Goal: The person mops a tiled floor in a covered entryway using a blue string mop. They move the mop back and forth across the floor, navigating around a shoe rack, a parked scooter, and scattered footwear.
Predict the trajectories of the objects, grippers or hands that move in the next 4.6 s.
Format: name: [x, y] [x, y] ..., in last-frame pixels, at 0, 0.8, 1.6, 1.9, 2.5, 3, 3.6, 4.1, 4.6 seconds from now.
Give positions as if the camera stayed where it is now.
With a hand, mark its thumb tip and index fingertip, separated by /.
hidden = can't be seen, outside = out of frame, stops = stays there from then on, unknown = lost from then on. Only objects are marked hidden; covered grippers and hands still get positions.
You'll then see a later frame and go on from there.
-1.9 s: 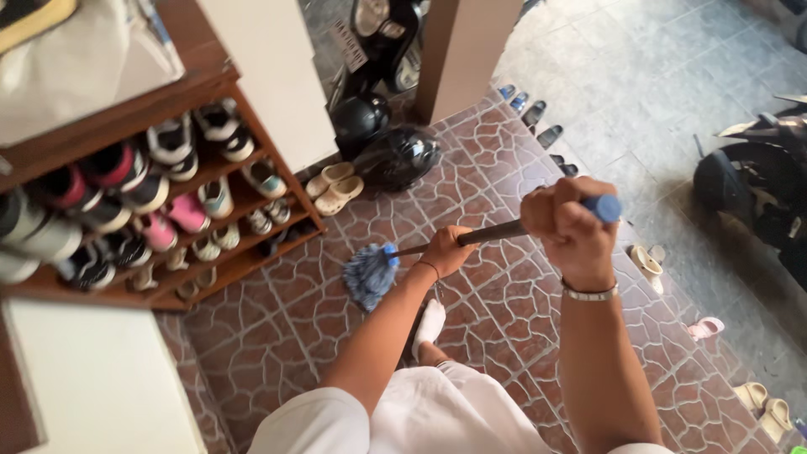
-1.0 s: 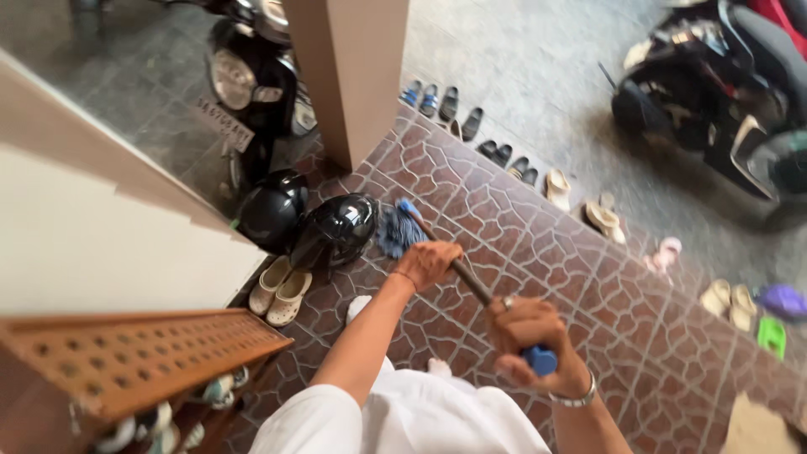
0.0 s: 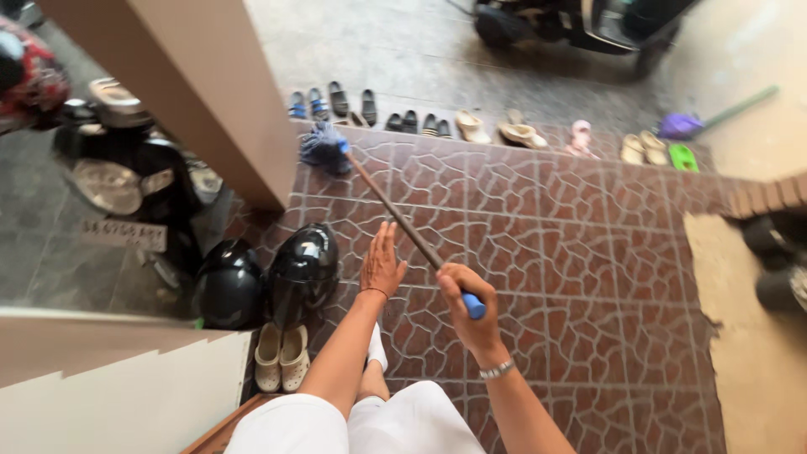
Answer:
blue string mop: [340, 149] [515, 396] [468, 127] [500, 122] [695, 319] outside outside outside outside
left hand: [404, 263]/[392, 222] outside [457, 230]/[449, 226] [492, 226]/[485, 223] [644, 432]/[627, 407] outside outside outside outside
right hand: [442, 281]/[447, 296] outside [491, 271]/[501, 282] [544, 241]/[547, 253] outside outside outside outside outside

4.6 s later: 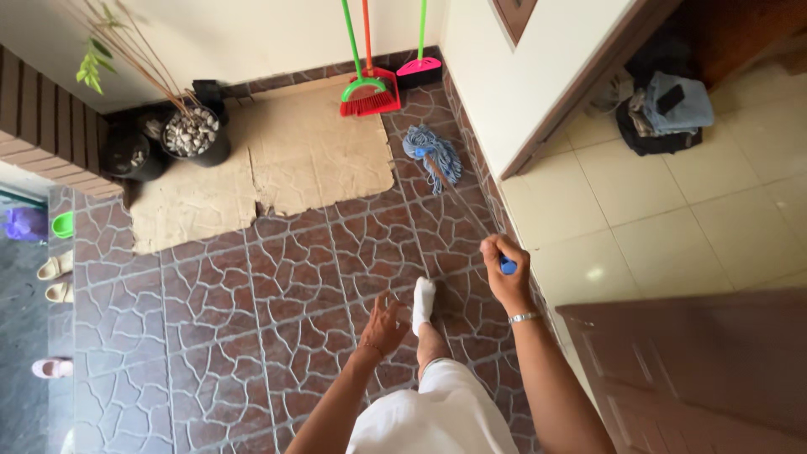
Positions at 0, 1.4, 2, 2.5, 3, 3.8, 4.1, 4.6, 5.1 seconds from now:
blue string mop: [425, 154] outside [499, 135] [504, 241] [572, 331] outside outside outside outside
left hand: [404, 323]/[403, 303] [464, 92]/[467, 91] [461, 201]/[468, 208] [441, 288]/[453, 295] [466, 296]/[484, 325] [532, 348]/[537, 361] [532, 402]/[538, 412] outside outside
right hand: [482, 241]/[483, 248] outside [492, 35]/[480, 48] [480, 201]/[458, 197] [461, 283]/[446, 272] outside/[489, 453] outside outside outside

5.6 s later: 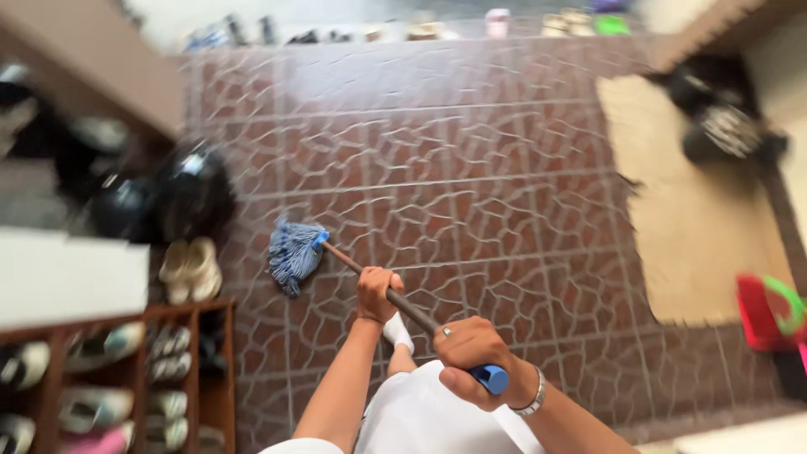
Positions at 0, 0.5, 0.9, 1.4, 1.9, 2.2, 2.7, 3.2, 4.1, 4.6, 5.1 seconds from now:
blue string mop: [319, 241] [630, 289] outside outside outside outside [713, 406] [703, 189] outside [752, 384] [702, 232]
left hand: [397, 275]/[392, 285] [600, 374]/[586, 365] outside outside [657, 401]/[692, 410] outside outside [626, 282]/[634, 284] outside outside [644, 331]/[672, 325]
right hand: [445, 372]/[477, 372] outside outside outside outside outside outside [788, 394]/[767, 388] outside outside outside

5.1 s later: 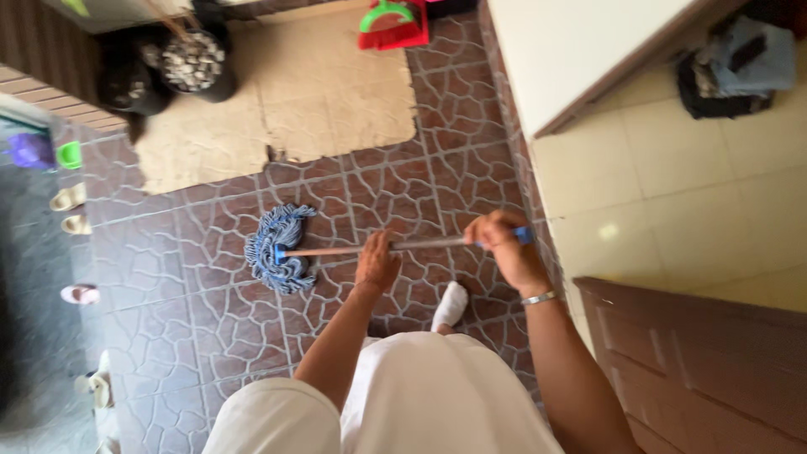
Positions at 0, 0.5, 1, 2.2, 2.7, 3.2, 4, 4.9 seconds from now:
blue string mop: [282, 253] [44, 236] [77, 258] [472, 224] [293, 248] [210, 279] [485, 234] [187, 204]
left hand: [398, 257]/[391, 232] [192, 316]/[162, 304] [228, 283]/[203, 264] [572, 252]/[558, 250] [386, 245]/[380, 228] [329, 262]/[317, 239] [628, 267]/[612, 262] [318, 244]/[310, 225]
right hand: [490, 222]/[496, 244] [248, 259]/[247, 261] [298, 160]/[317, 179] outside [490, 202]/[491, 227] [378, 235]/[390, 256] outside [381, 282]/[383, 277]

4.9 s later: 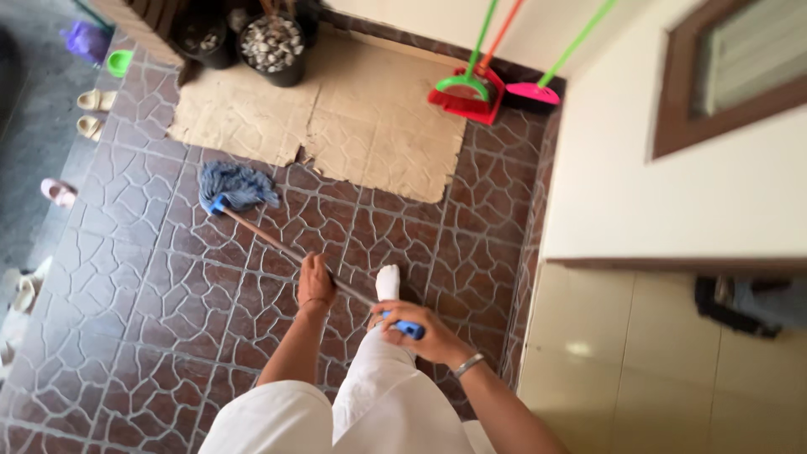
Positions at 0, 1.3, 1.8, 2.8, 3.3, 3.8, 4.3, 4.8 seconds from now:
blue string mop: [223, 206] [350, 302] [284, 379] outside outside outside outside outside
left hand: [328, 272]/[326, 252] [484, 261]/[473, 261] [422, 283]/[414, 285] outside outside outside [286, 453]/[266, 452] [268, 448]/[252, 451]
right hand: [385, 337]/[387, 331] [611, 207]/[612, 231] [512, 235]/[517, 253] outside [81, 439]/[92, 424] [205, 437]/[214, 427] outside [161, 401]/[171, 393]

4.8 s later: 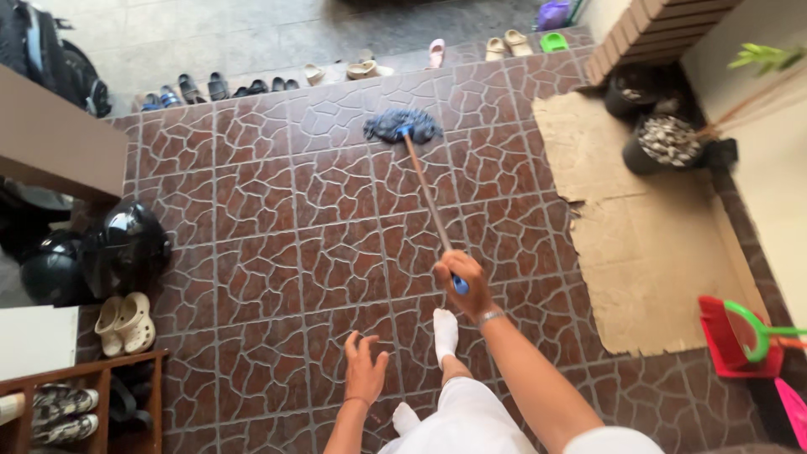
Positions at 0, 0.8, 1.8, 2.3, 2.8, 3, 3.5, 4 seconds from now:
blue string mop: [405, 131] [364, 147] [428, 102] [449, 76] [547, 251] [598, 341] [603, 261] [698, 318]
left hand: [384, 355]/[374, 338] [361, 344]/[357, 329] [378, 316]/[373, 305] [410, 331]/[404, 319] [481, 368]/[474, 350] [536, 373]/[521, 338] [650, 319]/[633, 312] [747, 394]/[704, 389]
right hand: [438, 263]/[442, 266] [396, 297]/[408, 299] [454, 212]/[455, 220] [463, 210]/[470, 214] [581, 371]/[584, 379] [662, 437]/outside outside outside

